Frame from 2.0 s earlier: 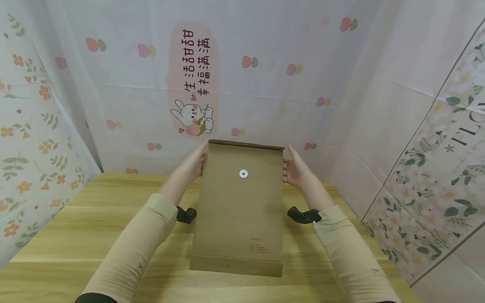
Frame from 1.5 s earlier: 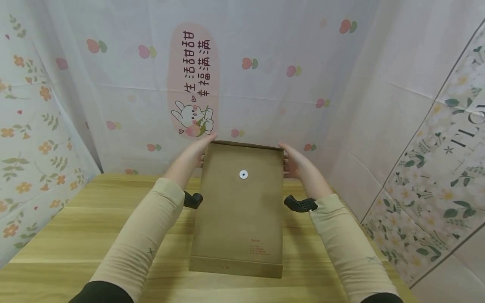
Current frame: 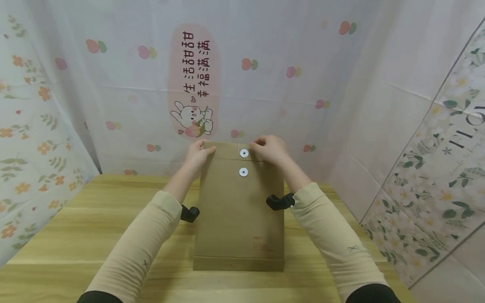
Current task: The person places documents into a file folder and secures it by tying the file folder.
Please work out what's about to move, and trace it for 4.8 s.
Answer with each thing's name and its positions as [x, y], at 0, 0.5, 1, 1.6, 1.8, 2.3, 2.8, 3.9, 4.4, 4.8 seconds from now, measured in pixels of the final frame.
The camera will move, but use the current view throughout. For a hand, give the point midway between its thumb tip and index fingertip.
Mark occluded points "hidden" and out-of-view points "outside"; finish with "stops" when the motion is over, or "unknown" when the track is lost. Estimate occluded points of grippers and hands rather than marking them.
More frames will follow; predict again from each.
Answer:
brown string-tie file folder: [240, 206] [240, 206] [240, 206] [239, 206] [240, 207] [238, 207] [237, 207] [254, 198] [269, 225] [277, 238]
left hand: [217, 145] [217, 144] [216, 145] [215, 145] [215, 145] [213, 146] [212, 147] [201, 169] [216, 201] [227, 238]
right hand: [253, 144] [238, 144] [235, 141] [231, 175] [230, 199] [234, 248] [261, 206] [301, 218] [318, 225] [325, 233]

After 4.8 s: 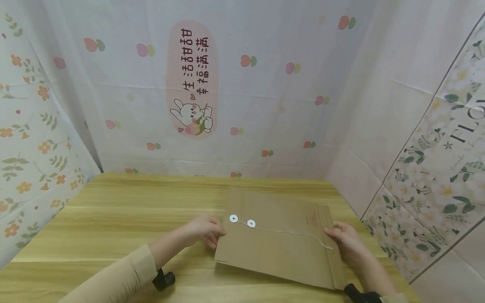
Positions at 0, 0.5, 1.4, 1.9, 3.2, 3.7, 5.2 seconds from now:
brown string-tie file folder: [277, 235] [283, 245] stops
left hand: [228, 235] [233, 251] [233, 258] [232, 255] [238, 240] unknown
right hand: [326, 230] [332, 238] [334, 232] [330, 225] [286, 240] [288, 253] [243, 223]

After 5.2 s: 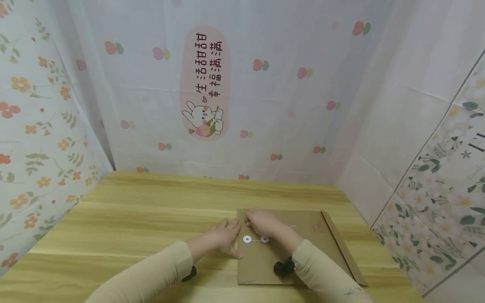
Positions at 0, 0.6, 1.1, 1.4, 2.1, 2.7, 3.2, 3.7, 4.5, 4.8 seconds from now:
left hand: [244, 242] [244, 242] [244, 240] [245, 230] [249, 229] [243, 232] [239, 240] [240, 245] [238, 253] [237, 254]

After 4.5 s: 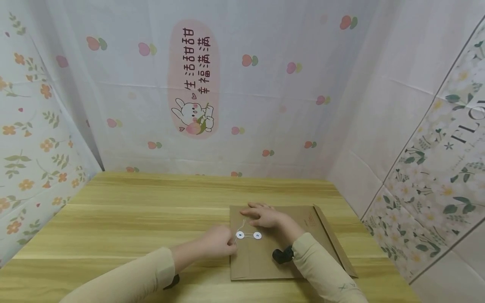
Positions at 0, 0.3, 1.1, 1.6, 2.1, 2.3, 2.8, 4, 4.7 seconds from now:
left hand: [231, 250] [230, 251] [236, 260] [237, 259] [234, 259] [233, 266] [237, 267] [248, 269] [239, 231]

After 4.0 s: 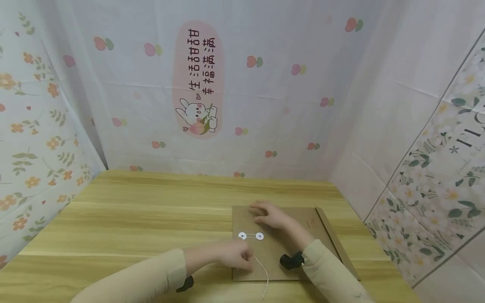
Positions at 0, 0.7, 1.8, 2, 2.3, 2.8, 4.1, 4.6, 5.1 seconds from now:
left hand: [251, 270] [242, 231] unknown
right hand: [255, 214] [263, 252] [272, 260] [276, 253] [284, 247] [280, 231] [241, 217] [245, 214] [249, 215]

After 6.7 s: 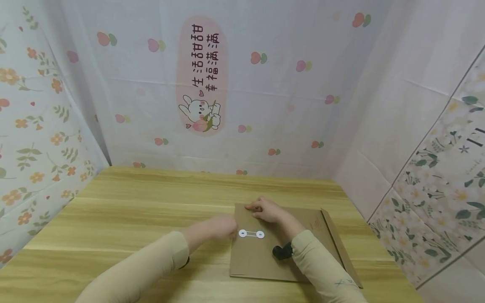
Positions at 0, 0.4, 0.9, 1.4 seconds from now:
left hand: [234, 237] [241, 242] [253, 244] [261, 261]

